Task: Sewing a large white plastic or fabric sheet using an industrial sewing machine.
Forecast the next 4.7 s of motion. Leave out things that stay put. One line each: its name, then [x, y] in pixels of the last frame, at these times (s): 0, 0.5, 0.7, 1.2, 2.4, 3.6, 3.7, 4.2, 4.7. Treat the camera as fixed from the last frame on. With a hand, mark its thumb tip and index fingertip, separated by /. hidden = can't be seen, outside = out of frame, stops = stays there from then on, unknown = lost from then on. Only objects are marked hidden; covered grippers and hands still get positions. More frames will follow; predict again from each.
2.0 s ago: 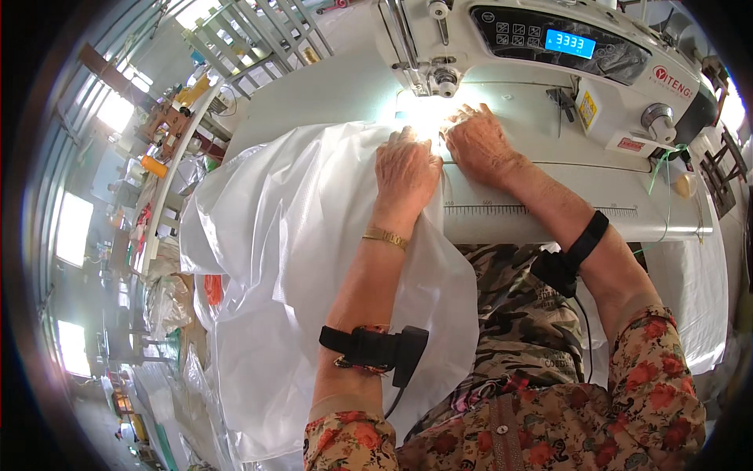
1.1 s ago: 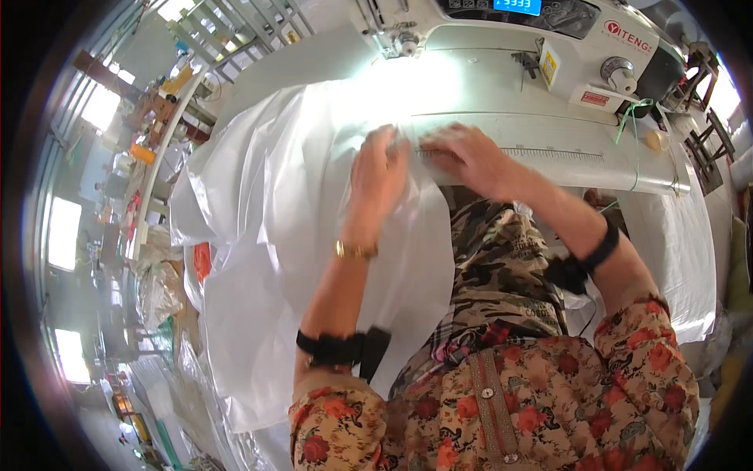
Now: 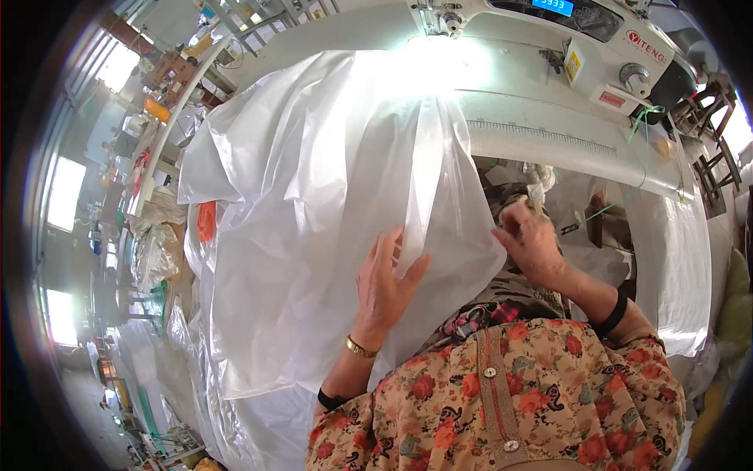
large white plastic sheet: [327, 206] [336, 208] [333, 210] [337, 208] [330, 210] [318, 212] [321, 213] [334, 217] [328, 224]
left hand: [426, 255]/[407, 232] [398, 227]/[397, 223] [395, 246]/[396, 247] [424, 241]/[427, 240] [423, 243]/[426, 246] [443, 251]/[439, 251] [448, 250]/[444, 250] [498, 239]/[488, 241] [478, 255]/[470, 255]
right hand: [496, 234]/[505, 223] [442, 239]/[448, 244] [432, 267]/[437, 264] [429, 310]/[437, 300] [432, 297]/[437, 288] [449, 74]/[452, 85] [450, 70]/[454, 80] [456, 64]/[464, 66] [460, 66]/[460, 62]

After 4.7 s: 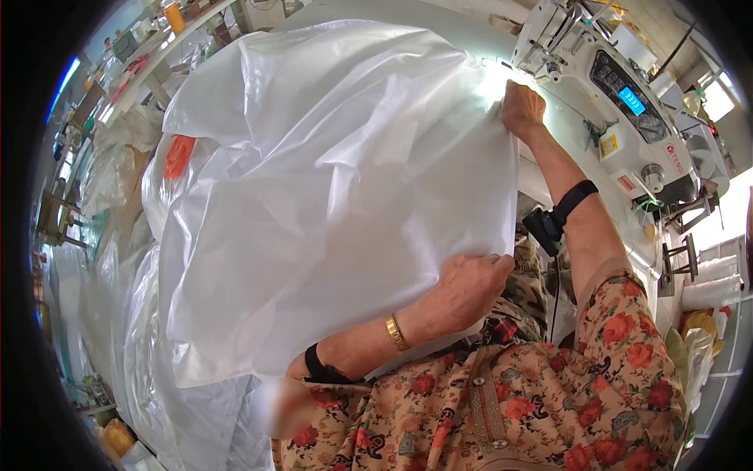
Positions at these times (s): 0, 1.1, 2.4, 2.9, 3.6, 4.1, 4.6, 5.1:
large white plastic sheet: [335, 203] [339, 186] [339, 193] [341, 199] [362, 206] [351, 214] [372, 221] [380, 215]
left hand: [499, 277]/[494, 275] [493, 274]/[491, 271] [380, 286]/[379, 278] [339, 290]/[344, 287] [398, 278]/[386, 275] [329, 261]/[329, 258] [390, 293]/[382, 296] [422, 307]/[421, 312]
right hand: [511, 101]/[511, 97] [505, 127]/[504, 127] [467, 280]/[470, 272] [439, 305]/[439, 291] [404, 336]/[388, 311] [430, 258]/[430, 243] [429, 338]/[427, 328] [421, 361]/[422, 352]

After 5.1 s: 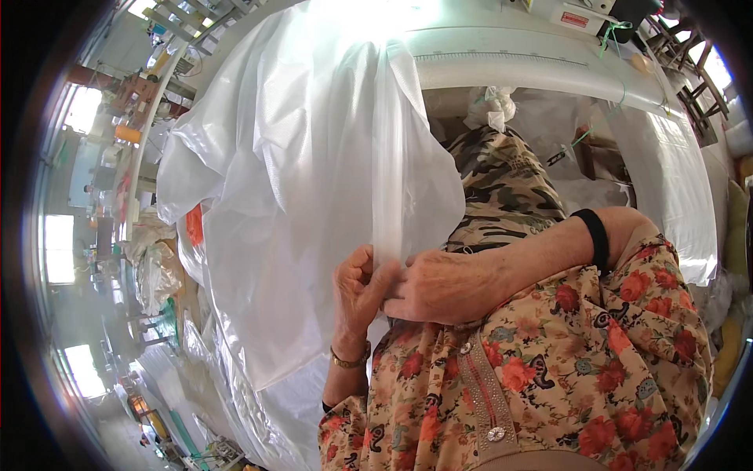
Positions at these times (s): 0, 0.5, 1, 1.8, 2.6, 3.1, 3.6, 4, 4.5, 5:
large white plastic sheet: [308, 194] [303, 204] [294, 211] [301, 190] [282, 179] [286, 179] [285, 178] [292, 154] [281, 141] [283, 148]
left hand: [389, 258]/[394, 263] [364, 258]/[363, 266] [401, 265]/[403, 261] [361, 266]/[362, 271] [411, 277]/[409, 281] [448, 274]/[441, 273] [454, 266]/[449, 263] [437, 246]/[435, 244] [425, 184]/[417, 188] [446, 208]/[437, 214]
right hand: [417, 313]/[413, 303] [472, 218]/[468, 211] [431, 300]/[432, 289] [404, 254]/[400, 238] [401, 125]/[406, 138] [399, 22]/[399, 25] [409, 84]/[411, 69] [396, 78]/[393, 74] [389, 45]/[387, 45] [406, 80]/[401, 74]

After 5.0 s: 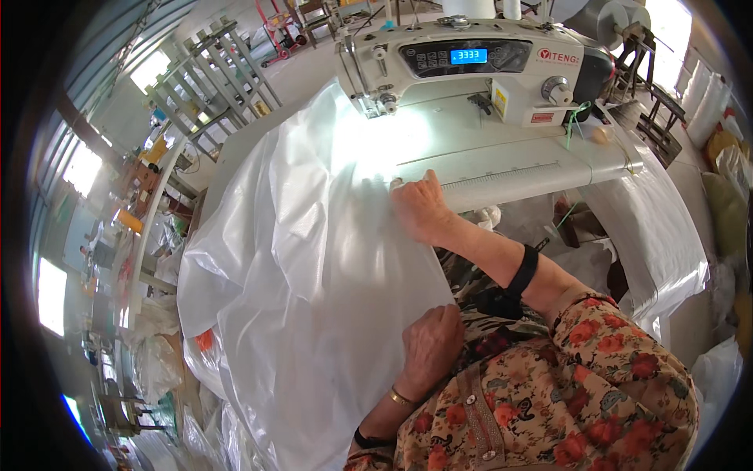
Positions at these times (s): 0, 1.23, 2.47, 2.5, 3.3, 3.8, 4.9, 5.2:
large white plastic sheet: [308, 273] [309, 283] [320, 313] [321, 314] [324, 324] [327, 317] [337, 325] [337, 326]
left hand: [456, 315]/[450, 322] [405, 352]/[401, 350] [384, 346]/[385, 343] [385, 345]/[386, 342] [414, 342]/[401, 334] [385, 367]/[378, 361] [419, 360]/[418, 352] [429, 354]/[426, 348]
right hand: [407, 206]/[402, 200] [415, 296]/[426, 259] [474, 322]/[475, 327] [476, 319]/[477, 324] [433, 302]/[438, 292] [449, 292]/[456, 274] [446, 396]/[449, 386] [450, 405]/[446, 400]

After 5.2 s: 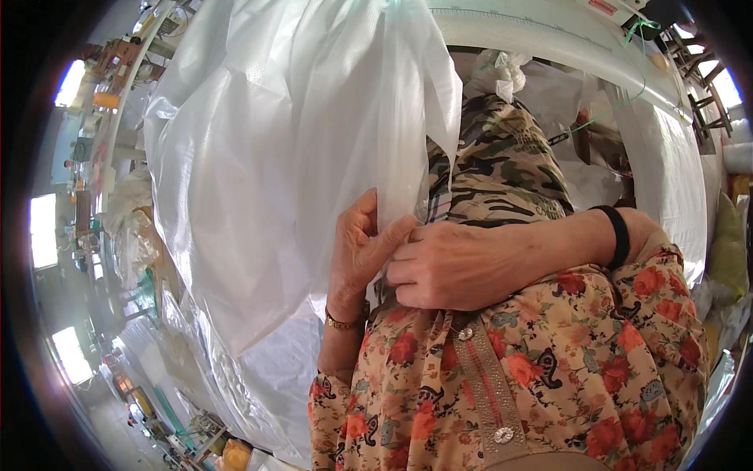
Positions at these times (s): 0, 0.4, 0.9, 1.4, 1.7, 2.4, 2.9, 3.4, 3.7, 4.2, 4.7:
large white plastic sheet: [292, 159] [289, 158] [284, 160] [293, 159] [295, 157] [289, 164] [286, 163] [292, 167] [280, 127] [281, 111] [274, 120]
left hand: [406, 213]/[404, 205] [410, 219]/[404, 210] [344, 206]/[339, 209] [399, 240]/[404, 229] [389, 225]/[394, 232] [398, 223]/[405, 202] [415, 223]/[426, 196] [411, 178]/[409, 208] [338, 186]/[336, 197] [413, 212]/[416, 210] [427, 206]/[425, 206]
right hand: [421, 290]/[418, 282] [408, 202]/[417, 209] [431, 242]/[445, 237] [425, 262]/[423, 250] [425, 275]/[420, 265] [444, 222]/[472, 214] [417, 243]/[441, 224] [421, 257]/[428, 240] [435, 70]/[438, 75] [352, 148]/[346, 143] outside

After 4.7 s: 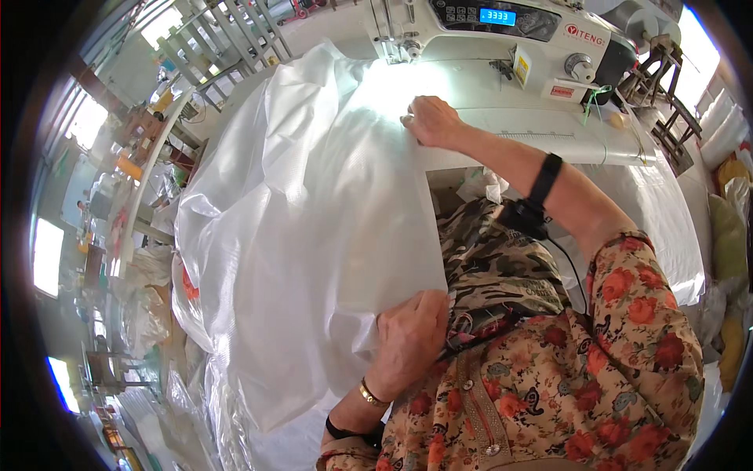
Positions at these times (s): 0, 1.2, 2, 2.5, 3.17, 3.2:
large white plastic sheet: [315, 235] [310, 224] [306, 223] [307, 224] [304, 218] [303, 218]
left hand: [444, 302]/[443, 302] [445, 280]/[442, 282] [445, 264]/[449, 259] [437, 227]/[435, 230] [436, 210]/[435, 215] [435, 210]/[433, 215]
right hand: [409, 115]/[419, 120] [409, 133]/[407, 127] [419, 140]/[416, 139] [415, 122]/[415, 123] [418, 127]/[414, 129] [418, 127]/[415, 129]

